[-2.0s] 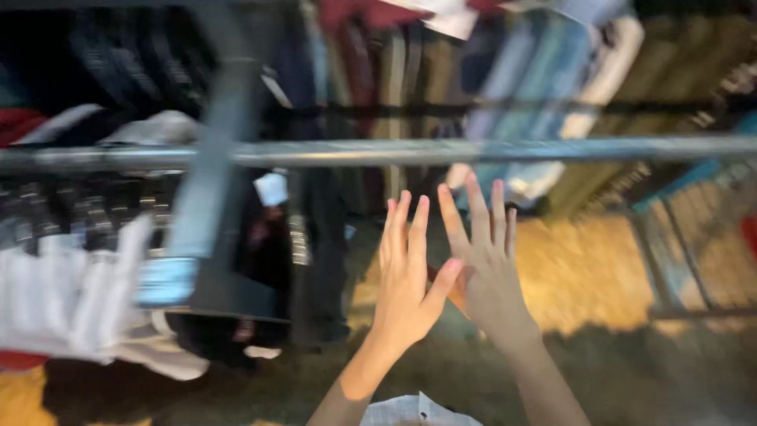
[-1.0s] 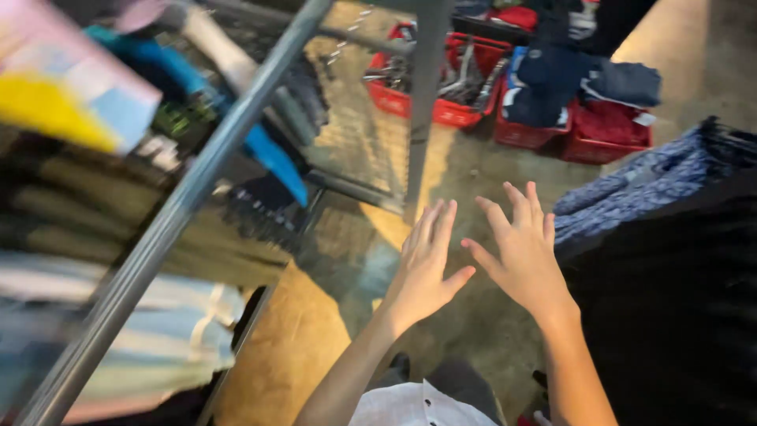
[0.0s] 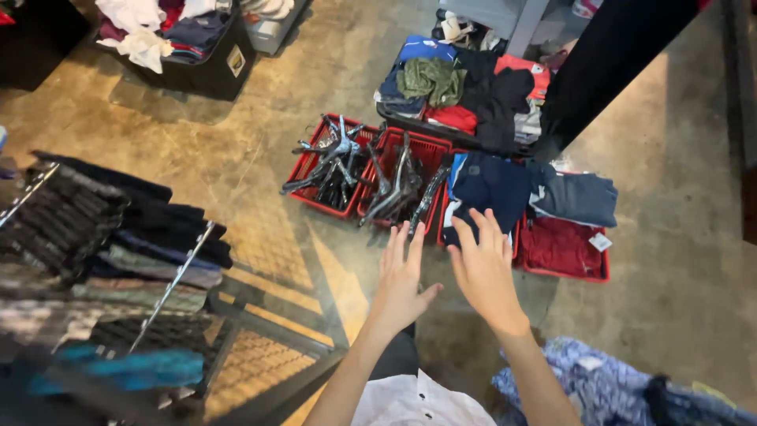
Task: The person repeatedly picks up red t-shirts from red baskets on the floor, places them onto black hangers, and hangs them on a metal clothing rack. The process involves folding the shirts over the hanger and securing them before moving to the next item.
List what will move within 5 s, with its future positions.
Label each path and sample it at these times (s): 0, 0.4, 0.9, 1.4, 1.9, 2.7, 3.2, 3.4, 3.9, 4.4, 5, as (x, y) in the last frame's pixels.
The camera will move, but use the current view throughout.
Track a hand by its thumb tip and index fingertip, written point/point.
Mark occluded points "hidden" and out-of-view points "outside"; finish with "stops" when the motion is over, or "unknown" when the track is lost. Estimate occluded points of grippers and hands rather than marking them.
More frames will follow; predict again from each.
black plastic-wrapped hanger: (427, 201) (427, 201) (427, 201) (447, 168) (453, 172) (425, 157) (412, 146) (411, 161) (441, 163) (454, 168) (473, 176)
left hand: (437, 291)/(421, 225) (417, 203)/(401, 157) (424, 178)/(414, 151) (433, 186)/(432, 170) (444, 198)/(437, 176) (405, 111)/(420, 119) (425, 129)/(433, 123) (436, 137)/(445, 111) (457, 153)/(467, 127) (470, 156)/(473, 131) (492, 162)/(492, 151)
right hand: (451, 248)/(453, 220) (458, 169)/(454, 155) (435, 162)/(436, 156) (433, 173)/(449, 169) (442, 168)/(450, 172) (423, 169)/(425, 160) (422, 149)/(442, 109) (435, 161)/(459, 120) (457, 172)/(484, 135) (473, 166)/(497, 144) (497, 165)/(510, 149)

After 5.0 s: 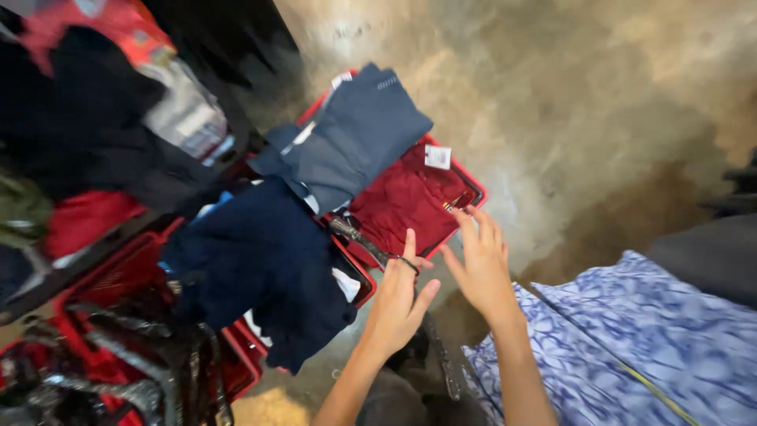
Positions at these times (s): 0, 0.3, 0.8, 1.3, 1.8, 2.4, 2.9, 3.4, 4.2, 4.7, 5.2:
black plastic-wrapped hanger: (408, 282) (398, 241) (398, 250) (441, 319) outside hidden hidden hidden hidden hidden hidden
red t-shirt with printed logo: (408, 204) (408, 204) (395, 222) (440, 201) (406, 270) (242, 374) outside outside outside outside outside
left hand: (435, 286)/(425, 251) (422, 244)/(412, 207) (422, 251)/(417, 216) (472, 332)/(447, 252) outside unknown
right hand: (443, 251)/(454, 209) (417, 213)/(423, 188) (413, 211)/(414, 209) (473, 270)/(488, 255) unknown

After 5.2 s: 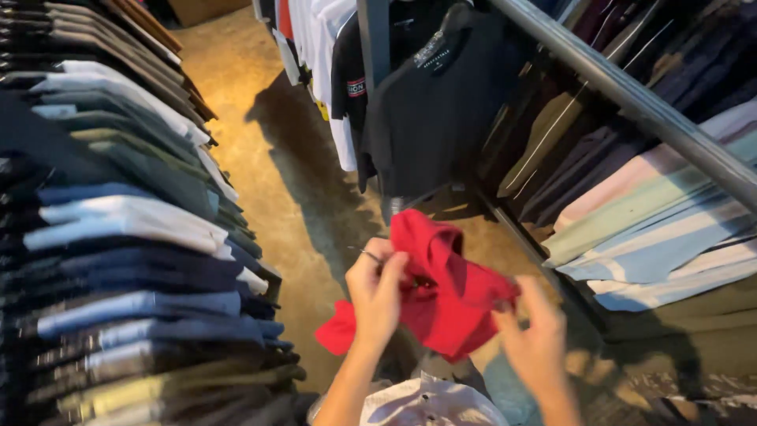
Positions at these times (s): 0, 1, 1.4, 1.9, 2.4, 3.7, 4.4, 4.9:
black plastic-wrapped hanger: (373, 302) (395, 92) (400, 59) (424, 63) (429, 65) (436, 76) (423, 96) (439, 89)
red t-shirt with printed logo: (438, 290) (440, 135) (429, 89) (452, 100) (462, 98) (423, 140) (448, 134) (404, 91)
left hand: (399, 259)/(404, 258) (418, 113)/(437, 87) (433, 65)/(428, 73) (441, 86)/(455, 78) (436, 97)/(454, 81) (448, 104)/(434, 89) (435, 115)/(439, 102) (426, 98)/(456, 77)
right hand: (499, 312)/(502, 284) (478, 154)/(494, 135) (454, 112)/(494, 64) (517, 114)/(528, 94) (511, 114)/(521, 93) (451, 188)/(444, 175) (445, 182)/(466, 159) (472, 112)/(477, 99)

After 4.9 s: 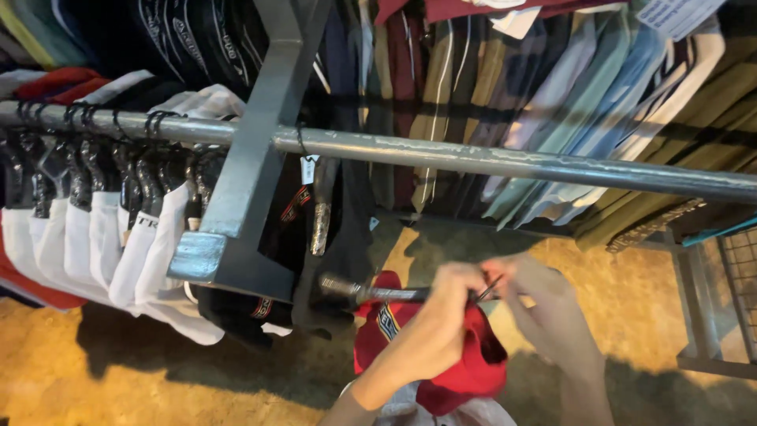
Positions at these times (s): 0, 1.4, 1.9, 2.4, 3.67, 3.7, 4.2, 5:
black plastic-wrapped hanger: (447, 296) (542, 295) (548, 309) (530, 325) (613, 329) (612, 331) (636, 343) (577, 295)
red t-shirt with printed logo: (438, 353) (443, 317) (471, 319) (459, 328) (428, 265) (427, 265) (460, 317) (451, 296)
left hand: (454, 324)/(477, 287) (458, 323)/(464, 263) (468, 326)/(463, 295) (464, 345)/(471, 328) (517, 294)/(507, 285) (507, 305)/(505, 284) (498, 295)/(488, 279) (461, 292)/(468, 252)
right hand: (505, 284)/(491, 267) (535, 287)/(523, 262) (516, 330)/(508, 302) (500, 370)/(491, 288) (491, 312)/(520, 280) (488, 311)/(523, 279) (492, 311)/(524, 280) (543, 308)/(540, 281)

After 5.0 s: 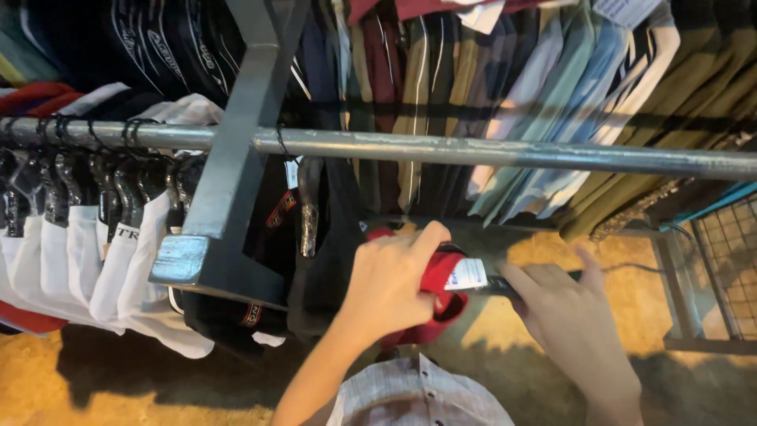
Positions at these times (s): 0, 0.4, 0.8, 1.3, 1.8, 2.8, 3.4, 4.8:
black plastic-wrapped hanger: (550, 282) (510, 284) (487, 280) (441, 255) (381, 244) (427, 283) (376, 288) (374, 310)
red t-shirt with printed logo: (428, 290) (411, 307) (383, 302) (405, 299) (437, 297) (446, 320) (442, 318) (450, 313)
left hand: (438, 286)/(441, 245) (430, 286)/(430, 249) (438, 283)/(439, 242) (436, 284)/(405, 235) (388, 265)/(356, 231) (455, 281)/(461, 247) (421, 306)/(413, 282) (452, 312)/(445, 303)
right hand: (520, 297)/(514, 270) (496, 288)/(480, 244) (455, 297)/(449, 272) (457, 296)/(447, 287) (462, 251)/(466, 239) (448, 296)/(441, 264) (528, 290)/(531, 286) (443, 307)/(442, 291)

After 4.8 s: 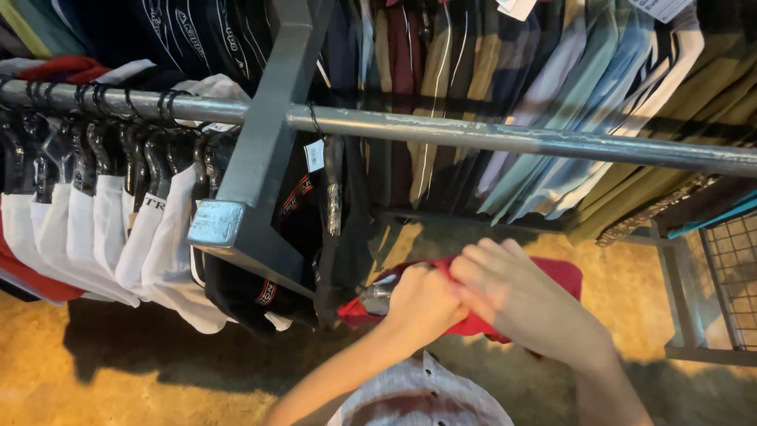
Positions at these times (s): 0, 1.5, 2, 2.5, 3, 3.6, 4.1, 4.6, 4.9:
black plastic-wrapped hanger: (390, 296) (434, 290) (442, 339) (471, 343) (455, 321) (354, 179) (340, 174) (365, 178) hidden
red t-shirt with printed logo: (467, 302) (423, 316) (403, 360) (431, 376) (423, 337) (359, 254) (332, 249) (392, 235) (392, 235)
left hand: (467, 302)/(460, 293) (428, 330)/(408, 317) (438, 380)/(416, 350) outside (483, 376)/(443, 324) (391, 253)/(349, 211) (390, 255)/(369, 221) (521, 325)/(518, 260) (627, 412)/(661, 332)
right hand: (462, 294)/(462, 278) (450, 309)/(447, 260) (446, 311)/(452, 326) (504, 302)/(508, 320) (471, 293)/(470, 299) (334, 112)/(346, 128) (326, 107)/(336, 113) (545, 285)/(553, 262) (685, 394)/(732, 366)

